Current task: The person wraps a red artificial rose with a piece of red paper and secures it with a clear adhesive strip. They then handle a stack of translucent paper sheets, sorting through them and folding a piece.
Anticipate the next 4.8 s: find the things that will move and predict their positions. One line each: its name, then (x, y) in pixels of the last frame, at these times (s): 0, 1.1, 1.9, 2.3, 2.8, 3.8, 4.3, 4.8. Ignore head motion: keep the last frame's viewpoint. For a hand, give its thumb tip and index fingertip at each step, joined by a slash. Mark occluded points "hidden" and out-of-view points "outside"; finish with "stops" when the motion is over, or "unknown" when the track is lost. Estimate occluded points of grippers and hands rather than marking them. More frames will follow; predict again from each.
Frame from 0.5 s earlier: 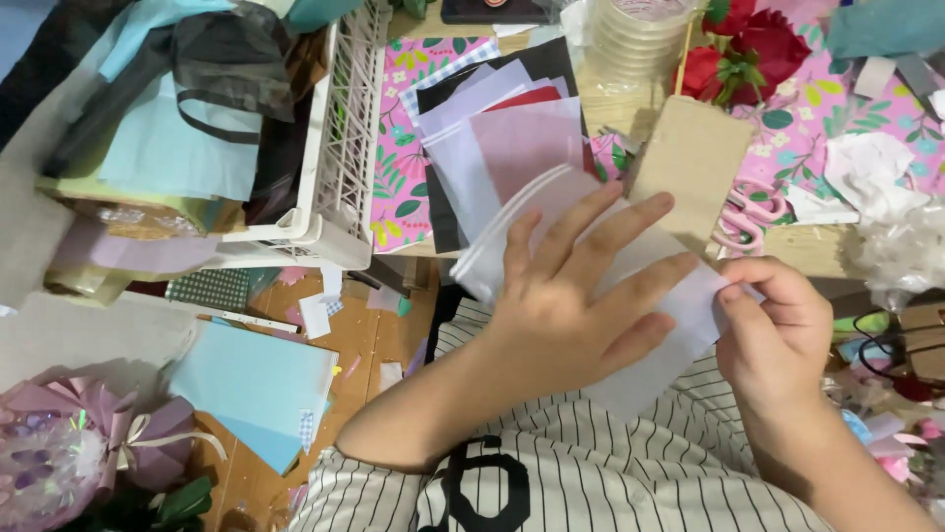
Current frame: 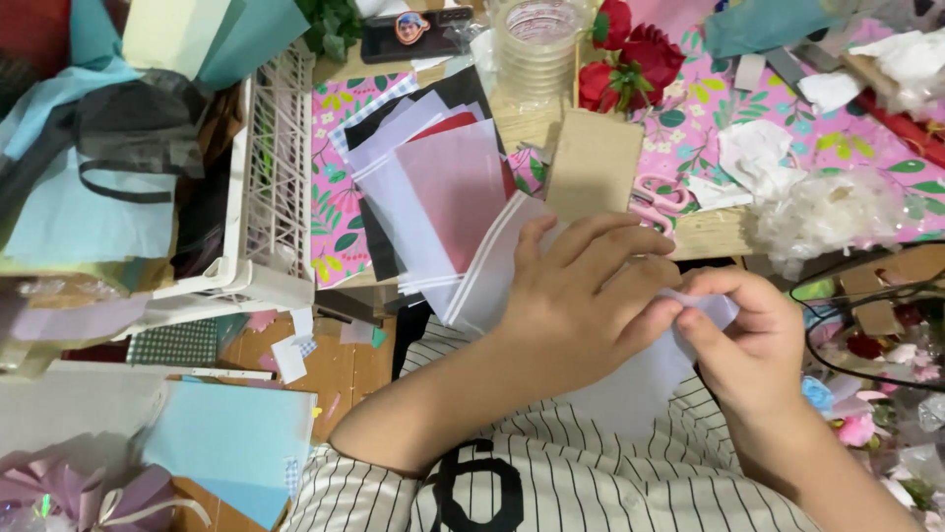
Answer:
translucent lavender paper sheet with white stripes: (591, 318) (654, 301) (637, 278) (638, 280) (632, 287) (628, 292) (624, 281) (619, 270)
left hand: (672, 289)/(665, 275) (722, 309)/(726, 312) (714, 295)/(716, 308) (706, 284)/(733, 287) (713, 303)/(707, 309) (708, 324)/(701, 293) (678, 298)/(680, 304) (670, 284)/(673, 292)
right hand: (684, 310)/(689, 297) (737, 331)/(733, 320) (726, 325)/(720, 319) (734, 323)/(726, 314) (719, 320)/(706, 314) (718, 325)/(709, 322) (692, 321)/(682, 316) (681, 313)/(673, 306)

